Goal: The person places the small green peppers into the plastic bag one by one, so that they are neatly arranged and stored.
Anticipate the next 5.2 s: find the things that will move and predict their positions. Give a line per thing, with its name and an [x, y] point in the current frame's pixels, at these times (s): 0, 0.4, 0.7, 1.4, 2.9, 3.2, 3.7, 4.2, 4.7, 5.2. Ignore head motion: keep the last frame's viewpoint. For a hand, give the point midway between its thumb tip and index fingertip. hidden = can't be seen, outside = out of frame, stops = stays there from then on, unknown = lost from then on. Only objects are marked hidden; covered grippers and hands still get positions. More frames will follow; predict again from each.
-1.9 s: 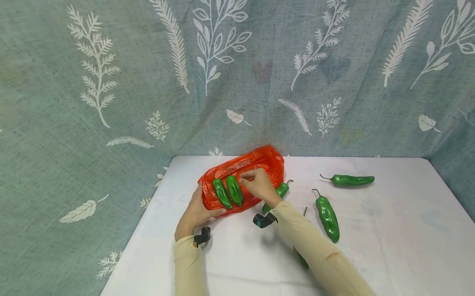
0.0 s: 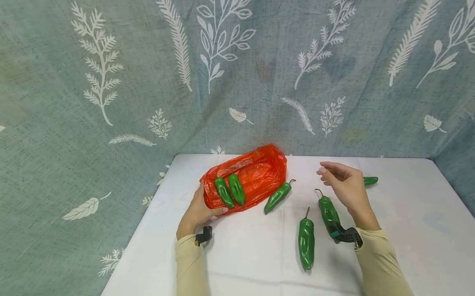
green pepper: [367, 180] [367, 180] [367, 180] [367, 180] [367, 180] [361, 177] [356, 176] [356, 175] [355, 179] [355, 180]
right hand: [310, 166] [327, 166] [336, 164] [349, 166] [356, 178] [352, 177] [345, 182] stops

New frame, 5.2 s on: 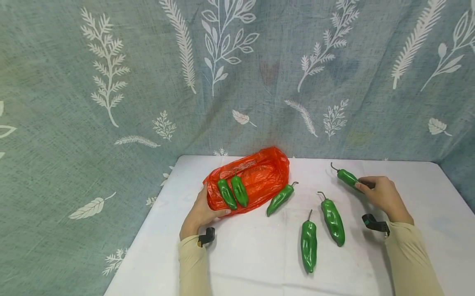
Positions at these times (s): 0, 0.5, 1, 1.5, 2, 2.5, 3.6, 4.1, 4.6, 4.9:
green pepper: [353, 181] [353, 181] [352, 182] [347, 181] [342, 182] [338, 179] [322, 175] [309, 170] [294, 169] [287, 167]
right hand: [347, 182] [349, 180] [346, 179] [344, 180] [339, 179] [335, 175] [318, 169] [306, 165] [290, 164] [283, 162]

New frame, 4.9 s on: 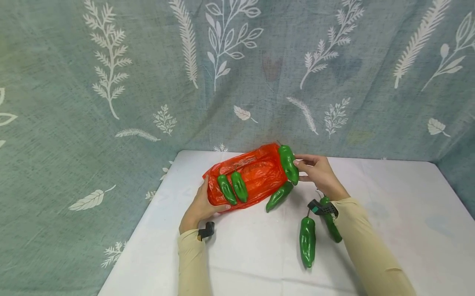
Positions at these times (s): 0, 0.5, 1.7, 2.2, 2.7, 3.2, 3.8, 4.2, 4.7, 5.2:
green pepper: [289, 164] [276, 163] [255, 173] [253, 177] [253, 181] stops
right hand: [284, 159] [272, 158] [250, 169] [248, 173] [248, 177] [246, 179] [244, 179] [248, 168] [264, 161] [294, 162]

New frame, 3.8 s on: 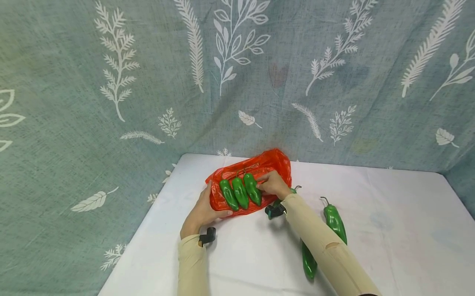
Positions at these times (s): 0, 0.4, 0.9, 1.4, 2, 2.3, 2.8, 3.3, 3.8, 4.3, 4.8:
green pepper: [336, 224] [336, 224] [336, 224] [336, 224] [336, 224] [336, 224] [336, 224] [338, 221] [344, 219] [349, 217] [351, 214]
right hand: [247, 184] [251, 173] [269, 166] [299, 169] [331, 179] [334, 185] [330, 195] [322, 205] [328, 207] [333, 208] [341, 204]

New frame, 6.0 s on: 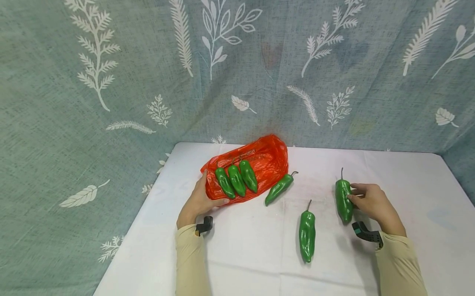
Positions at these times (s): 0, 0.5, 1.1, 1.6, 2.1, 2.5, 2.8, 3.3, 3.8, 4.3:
green pepper: [344, 201] [341, 198] [337, 196] [332, 191] [325, 185] [318, 180] [314, 176] [304, 167] [295, 162] [285, 157]
right hand: [339, 191] [336, 190] [333, 188] [326, 182] [319, 176] [312, 172] [308, 167] [299, 159] [290, 154] [280, 150]

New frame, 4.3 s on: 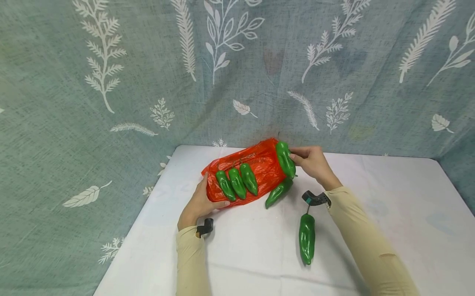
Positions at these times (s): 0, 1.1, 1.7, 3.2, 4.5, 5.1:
green pepper: [286, 160] [264, 168] [262, 172] [258, 176] stops
right hand: [280, 153] [257, 161] [256, 165] [251, 169] [268, 156] [293, 169]

